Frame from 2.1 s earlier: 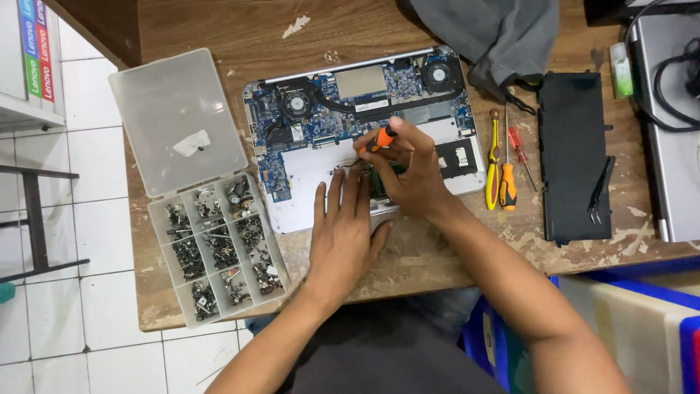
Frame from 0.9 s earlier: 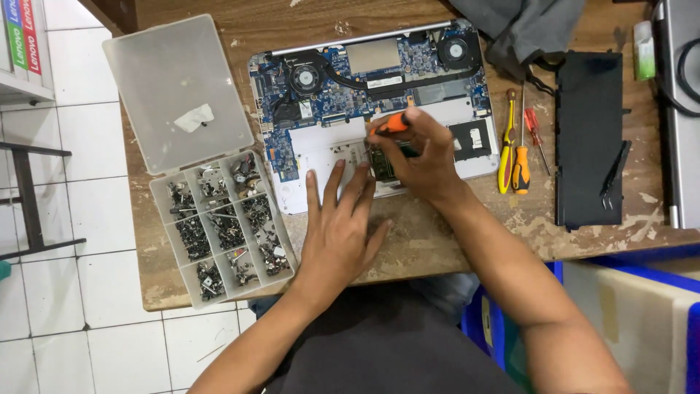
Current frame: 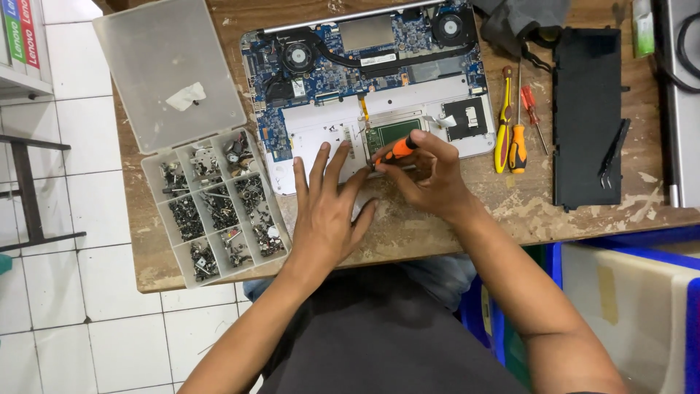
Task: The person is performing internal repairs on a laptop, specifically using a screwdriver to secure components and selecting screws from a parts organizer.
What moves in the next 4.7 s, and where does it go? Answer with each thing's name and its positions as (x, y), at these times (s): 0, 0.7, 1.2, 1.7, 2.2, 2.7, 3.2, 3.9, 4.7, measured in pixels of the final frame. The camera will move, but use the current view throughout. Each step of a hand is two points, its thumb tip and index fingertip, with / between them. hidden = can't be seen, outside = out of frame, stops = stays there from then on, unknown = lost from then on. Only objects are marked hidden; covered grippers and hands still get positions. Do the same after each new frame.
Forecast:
orange and black precision screwdriver: (398, 150) (391, 159) (371, 132) (370, 134) (386, 94) (369, 75) (363, 86) (380, 100) (379, 103)
opened laptop with exposed motherboard: (367, 93) (367, 93) (372, 69) stops
left hand: (374, 203)/(366, 171) (356, 178)/(366, 177) (350, 162)/(353, 148) (363, 177)/(352, 146) (374, 184)/(356, 145) (374, 177)/(357, 140) (358, 169)/(337, 140) (335, 155)/(335, 151) (331, 154)/(327, 153)
right hand: (383, 168)/(415, 128) (379, 174)/(397, 144) (369, 148)/(381, 116) (360, 146)/(370, 117) (368, 112)/(414, 58) (349, 98)/(386, 50) (345, 110)/(392, 48) (363, 121)/(417, 53) (364, 119)/(417, 59)

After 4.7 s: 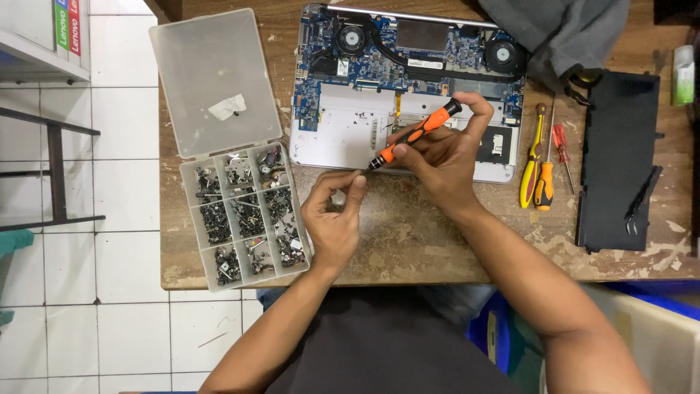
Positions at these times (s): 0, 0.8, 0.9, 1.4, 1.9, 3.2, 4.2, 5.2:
orange and black precision screwdriver: (416, 134) (418, 135) (420, 134) (424, 137) (425, 140) (461, 93) (449, 94) (454, 97)
left hand: (363, 177)/(360, 176) (364, 181)/(359, 172) (365, 183)/(359, 172) (366, 183)/(363, 178) (368, 182)/(367, 177) (449, 187)/(427, 133) stops
right hand: (399, 147)/(458, 96) (401, 146)/(460, 98) (402, 147)/(463, 97) (401, 153)/(468, 101) (402, 157)/(467, 100) (443, 108)/(488, 64) (431, 113)/(460, 77) (435, 108)/(473, 72)

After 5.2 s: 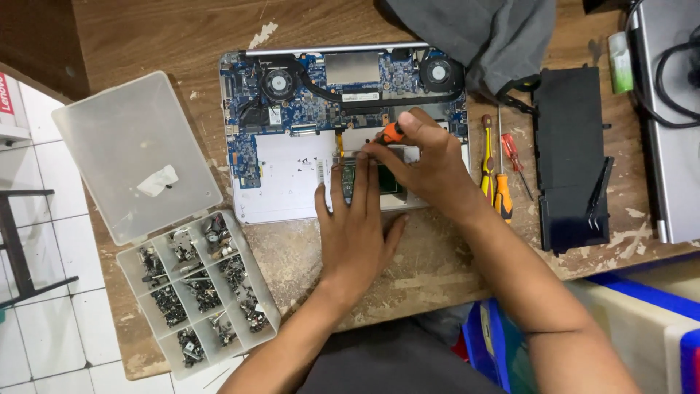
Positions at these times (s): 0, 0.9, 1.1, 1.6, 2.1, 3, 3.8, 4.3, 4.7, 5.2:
orange and black precision screwdriver: (389, 135) (383, 140) (377, 141) (378, 139) (445, 117) (427, 123) (429, 129) (403, 194) (297, 233) (220, 267)
left hand: (407, 217)/(372, 166) (408, 218)/(373, 166) (410, 217)/(373, 167) (409, 219)/(373, 166) (414, 214)/(376, 165) (422, 213)/(401, 167) (418, 243)/(408, 204) (366, 304)/(354, 265) (169, 314)/(164, 301) (180, 305)/(176, 291)
right hand: (374, 145)/(402, 111) (368, 155)/(384, 115) (366, 153)/(379, 123) (370, 155)/(381, 124) (425, 127)/(475, 85) (408, 142)/(441, 104) (413, 146)/(444, 109) (385, 192)/(437, 197) (290, 240)/(317, 220) (221, 279)/(222, 250)

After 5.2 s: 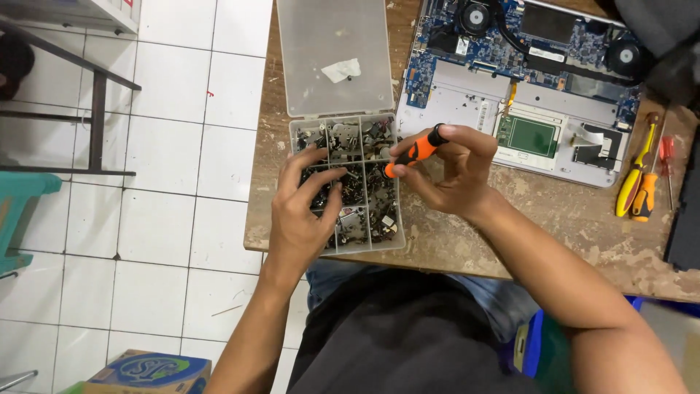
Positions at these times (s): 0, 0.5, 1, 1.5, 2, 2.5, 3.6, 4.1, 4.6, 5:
orange and black precision screwdriver: (416, 152) (420, 162) (429, 162) (433, 166) (436, 162) (410, 164) (447, 129) (450, 130) (450, 133) (425, 154)
left hand: (338, 186)/(345, 171) (341, 186)/(340, 174) (338, 186)/(342, 156) (385, 206)/(394, 162) (372, 202)/(378, 172) (373, 206)/(376, 183) (396, 191)/(386, 174) (397, 191)/(379, 171) (372, 189)/(352, 173) (352, 188)/(348, 174)
right hand: (396, 171)/(444, 130) (401, 177)/(441, 141) (412, 176)/(461, 147) (416, 178)/(466, 163) (416, 173)/(469, 157) (400, 178)/(426, 157) (444, 136)/(489, 89) (445, 139)/(492, 88) (442, 140)/(496, 95) (410, 168)/(455, 145)

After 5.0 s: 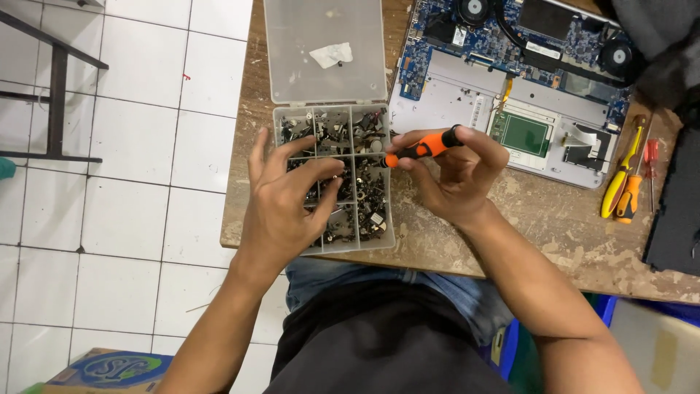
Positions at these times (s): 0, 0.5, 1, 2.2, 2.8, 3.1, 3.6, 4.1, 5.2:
orange and black precision screwdriver: (422, 148) (404, 154) (443, 125) (435, 140) (425, 149) (442, 150) (451, 152) (450, 152) (438, 158)
left hand: (341, 182)/(337, 167) (343, 182)/(343, 171) (383, 195)/(371, 165) (374, 186)/(362, 178) (377, 197)/(357, 178) (387, 194)/(369, 172) (368, 193)/(362, 167) (351, 206)/(358, 194) (323, 185)/(348, 167)
right hand: (404, 163)/(456, 139) (391, 167)/(426, 146) (439, 129)/(488, 84) (419, 154)/(474, 114) (405, 161)/(459, 141) (418, 159)/(482, 146) (424, 160)/(493, 148) (423, 161)/(491, 147) (416, 163)/(470, 161)

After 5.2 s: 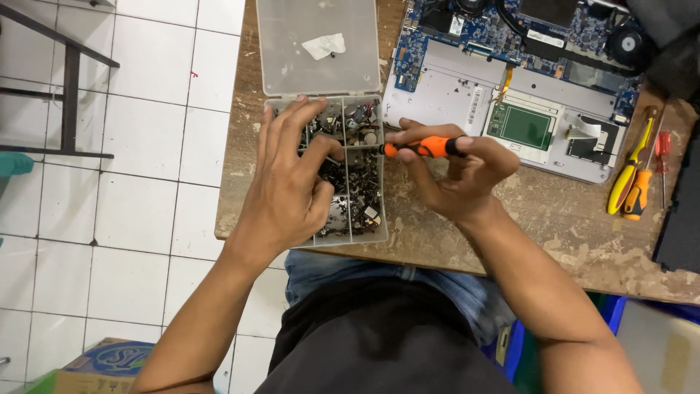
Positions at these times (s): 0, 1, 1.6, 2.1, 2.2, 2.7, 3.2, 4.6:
orange and black precision screwdriver: (424, 148) (410, 156) (418, 154) (431, 152) (422, 154) (386, 169) (430, 143) (439, 142)
left hand: (312, 177)/(335, 158) (334, 169)/(335, 157) (373, 185)/(364, 152) (351, 172)/(340, 163) (342, 173)/(335, 162) (349, 173)/(342, 161) (369, 199)/(362, 162) (375, 196)/(367, 171)
right hand: (405, 154)/(455, 151) (392, 169)/(441, 149) (398, 166)/(456, 152) (418, 163)/(482, 148) (408, 164)/(460, 145) (375, 180)/(405, 157) (427, 147)/(475, 117) (449, 141)/(495, 111)

